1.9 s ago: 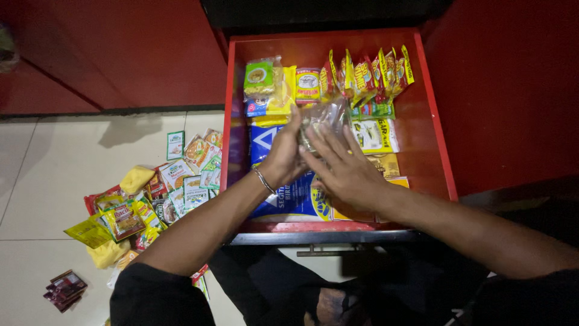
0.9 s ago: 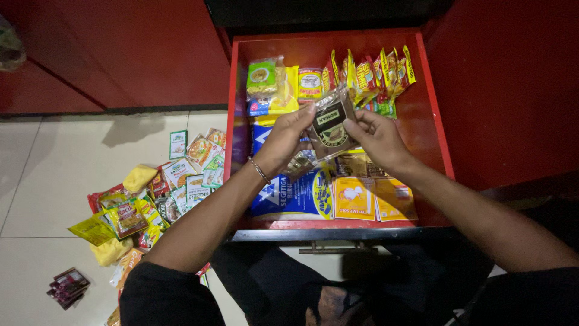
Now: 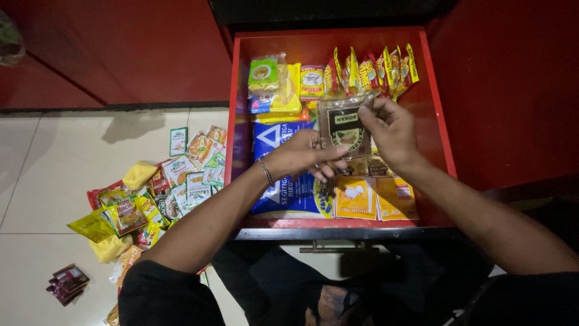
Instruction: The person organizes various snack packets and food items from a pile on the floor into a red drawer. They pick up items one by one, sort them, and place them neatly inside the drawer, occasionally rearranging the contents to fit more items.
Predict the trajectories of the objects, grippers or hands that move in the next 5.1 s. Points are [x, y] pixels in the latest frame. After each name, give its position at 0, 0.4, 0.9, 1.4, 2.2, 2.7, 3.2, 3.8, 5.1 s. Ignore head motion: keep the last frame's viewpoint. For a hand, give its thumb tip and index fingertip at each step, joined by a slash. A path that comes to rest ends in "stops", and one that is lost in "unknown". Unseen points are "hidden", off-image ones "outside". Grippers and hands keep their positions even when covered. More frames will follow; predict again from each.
brown powder packet with black label: [346, 129] [347, 124] [349, 109] [339, 127] [344, 134] [336, 135] [332, 130] [319, 139] [337, 138]
left hand: [344, 150]/[344, 157] [343, 140]/[326, 164] [329, 121]/[335, 120] [317, 109]/[323, 130] [336, 133]/[341, 134] [330, 126]/[341, 129] [306, 108]/[342, 116] [313, 108]/[331, 117] [323, 118]/[319, 131]
right hand: [362, 112]/[360, 111] [367, 105]/[364, 110] [372, 101]/[375, 96] [355, 113]/[345, 125] [362, 110]/[350, 124] [347, 128]/[363, 88] [316, 185]/[316, 131] [336, 158]/[313, 129] [355, 116]/[340, 116]

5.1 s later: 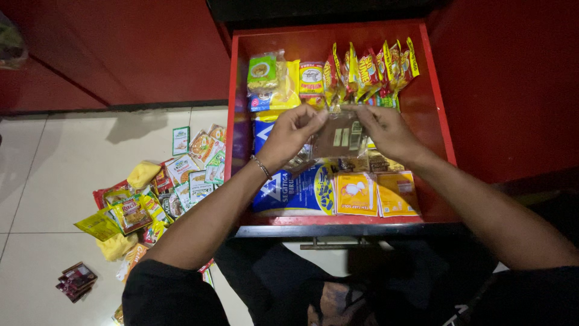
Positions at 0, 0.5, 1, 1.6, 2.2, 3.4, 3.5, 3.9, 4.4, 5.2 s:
brown powder packet with black label: [339, 134] [334, 128] [346, 127] [340, 120] [368, 131] [388, 164] [388, 164] [393, 166] [396, 167] [391, 155]
left hand: [325, 114]/[321, 127] [314, 104]/[313, 108] [335, 128]/[340, 135] [333, 143]/[333, 132] [367, 136]/[367, 137] [390, 132]/[390, 129] [388, 145]/[389, 137] [386, 166]/[382, 161] [388, 163]/[400, 155] [375, 139]/[378, 137]
right hand: [358, 111]/[343, 111] [360, 108]/[357, 109] [367, 102]/[365, 104] [366, 101]/[360, 100] [401, 76]/[409, 58] [393, 77]/[396, 60] [394, 78]/[396, 60] [389, 86]/[389, 68] [387, 89]/[386, 71] [387, 91]/[389, 76]

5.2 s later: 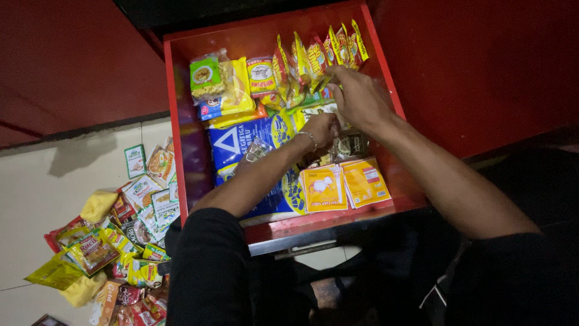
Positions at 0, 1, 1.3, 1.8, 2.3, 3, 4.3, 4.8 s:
brown powder packet with black label: [254, 154] [254, 154] [254, 154] [264, 167] [270, 100] [284, 142] [256, 156] [241, 154]
left hand: [334, 133]/[336, 131] [342, 129]/[341, 123] [284, 143]/[287, 134] [268, 149]/[264, 140] [292, 106]/[294, 105] [276, 127]/[287, 107] [302, 128]/[300, 128] [305, 135]/[298, 134]
right hand: [330, 87]/[329, 72] [325, 94]/[324, 77] [331, 117]/[328, 103] [316, 143]/[311, 124] [306, 71]/[304, 86] [318, 89]/[293, 108] unknown

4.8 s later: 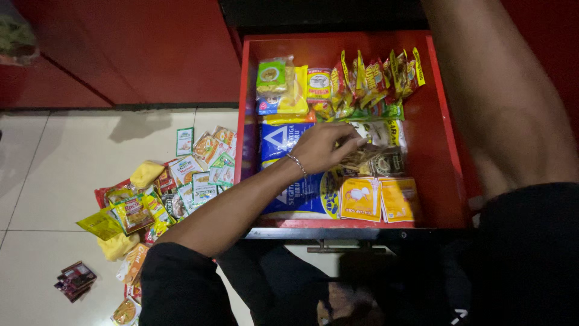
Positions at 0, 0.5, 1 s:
brown powder packet with black label: [356, 152] [356, 147] [344, 131]
left hand: [362, 143]/[354, 141] [357, 132]/[350, 131] [345, 130]/[346, 126]

